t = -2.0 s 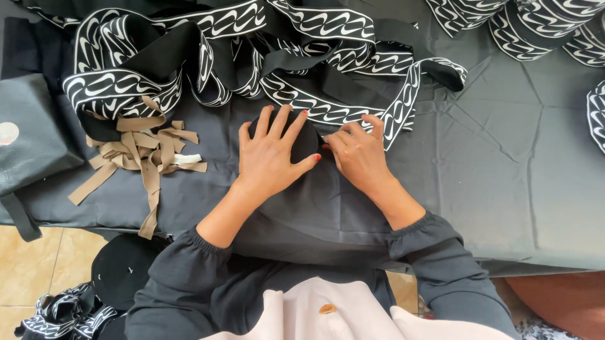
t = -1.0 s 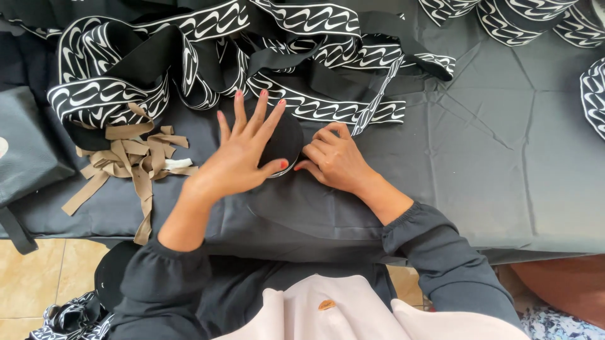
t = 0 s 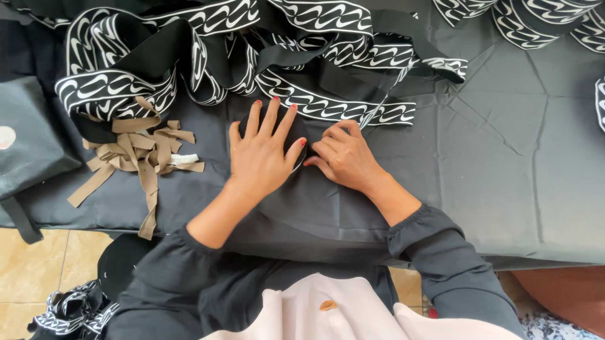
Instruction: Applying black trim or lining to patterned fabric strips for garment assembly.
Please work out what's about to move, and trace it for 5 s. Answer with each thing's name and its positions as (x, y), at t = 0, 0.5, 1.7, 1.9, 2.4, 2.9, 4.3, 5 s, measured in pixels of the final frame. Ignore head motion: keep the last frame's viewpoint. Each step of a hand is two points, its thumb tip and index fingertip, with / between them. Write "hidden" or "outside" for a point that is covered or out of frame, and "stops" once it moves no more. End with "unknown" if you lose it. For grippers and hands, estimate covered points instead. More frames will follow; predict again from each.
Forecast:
loose black-and-white patterned band: (392, 90) (398, 87) (401, 106) (402, 106) (405, 106) (407, 106) (403, 108) (403, 110)
left hand: (303, 139)/(295, 105) (295, 173)/(290, 107) (301, 143)/(306, 107) (303, 141)/(305, 107) (301, 137)/(298, 105) (307, 166)/(309, 125) (318, 144)/(293, 98) (310, 142)/(314, 103)

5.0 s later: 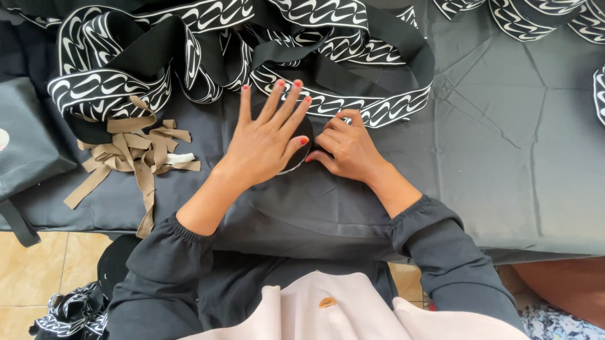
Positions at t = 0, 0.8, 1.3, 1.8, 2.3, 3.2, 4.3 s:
loose black-and-white patterned band: (399, 106) (399, 105) (398, 106) (391, 102) (389, 100) (390, 96) (367, 88)
left hand: (307, 139)/(310, 101) (292, 139)/(285, 96) (305, 147)/(308, 109) (299, 126)/(294, 96) (304, 168)/(311, 121) (297, 139)/(309, 114) (302, 137)/(284, 103)
right hand: (304, 151)/(320, 143) (303, 152)/(319, 143) (304, 150)/(318, 144) (302, 158)/(319, 154) (301, 158)/(321, 153) (297, 160)/(318, 144) (297, 161)/(318, 156)

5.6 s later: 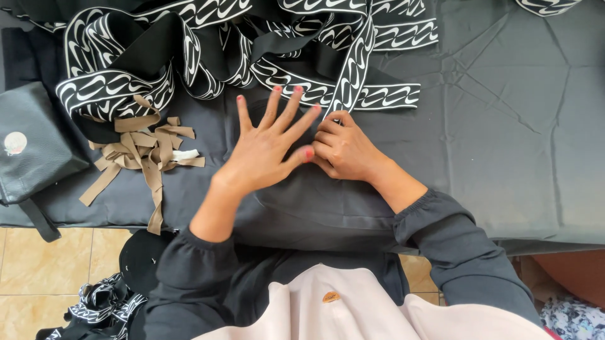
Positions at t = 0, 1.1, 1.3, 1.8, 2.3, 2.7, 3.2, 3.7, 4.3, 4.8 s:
black roll of elastic band: (277, 139) (268, 134) (268, 133) (269, 132) (261, 123) (259, 130) (266, 132) stops
loose black-and-white patterned band: (355, 68) (354, 74) (354, 75) (354, 73) (352, 74) (351, 74) (351, 73) (361, 71) (360, 66) (434, 67)
left hand: (312, 152)/(315, 109) (302, 123)/(295, 102) (305, 132)/(294, 101) (291, 163)/(299, 112) (299, 141)/(273, 83) (285, 175)/(303, 117) (307, 168)/(306, 120) (295, 156)/(300, 128) stops
right hand: (305, 154)/(318, 150) (304, 156)/(318, 153) (302, 154)/(317, 150) (304, 154)/(316, 148) (305, 151)/(314, 147) (304, 152)/(314, 148) (308, 153)/(314, 146) (373, 84)/(368, 82) (394, 46)/(400, 22) outside

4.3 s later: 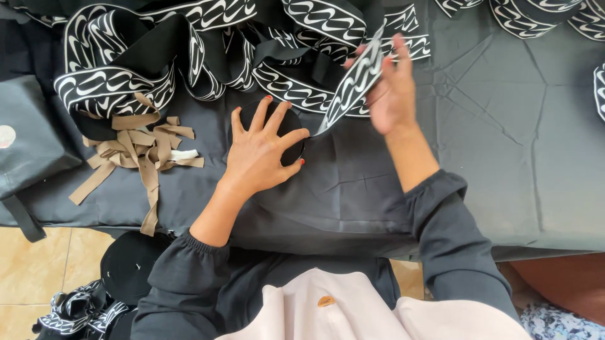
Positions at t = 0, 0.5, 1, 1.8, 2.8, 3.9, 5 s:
loose black-and-white patterned band: (359, 76) (430, 79) (415, 72) (394, 62) (386, 70) (371, 55) (410, 65)
right hand: (393, 58)/(397, 37) outside unknown

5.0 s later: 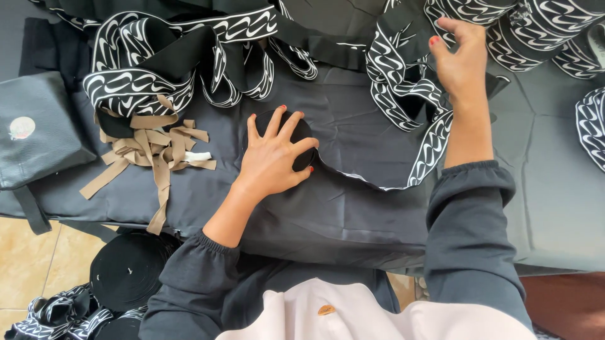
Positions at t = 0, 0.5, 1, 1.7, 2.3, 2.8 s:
loose black-and-white patterned band: (414, 87) (420, 90) (413, 78) (424, 98) (428, 103) (429, 100)
left hand: (307, 169)/(311, 144) (307, 169)/(311, 144) (307, 169)/(310, 144) (306, 160)/(308, 136) (310, 156)/(308, 114) (317, 167)/(313, 114)
right hand: (435, 44)/(440, 24) (368, 80)/(370, 42) (431, 66)/(419, 51) (337, 155)/(335, 114) (332, 159)/(326, 147) (327, 162)/(316, 156)

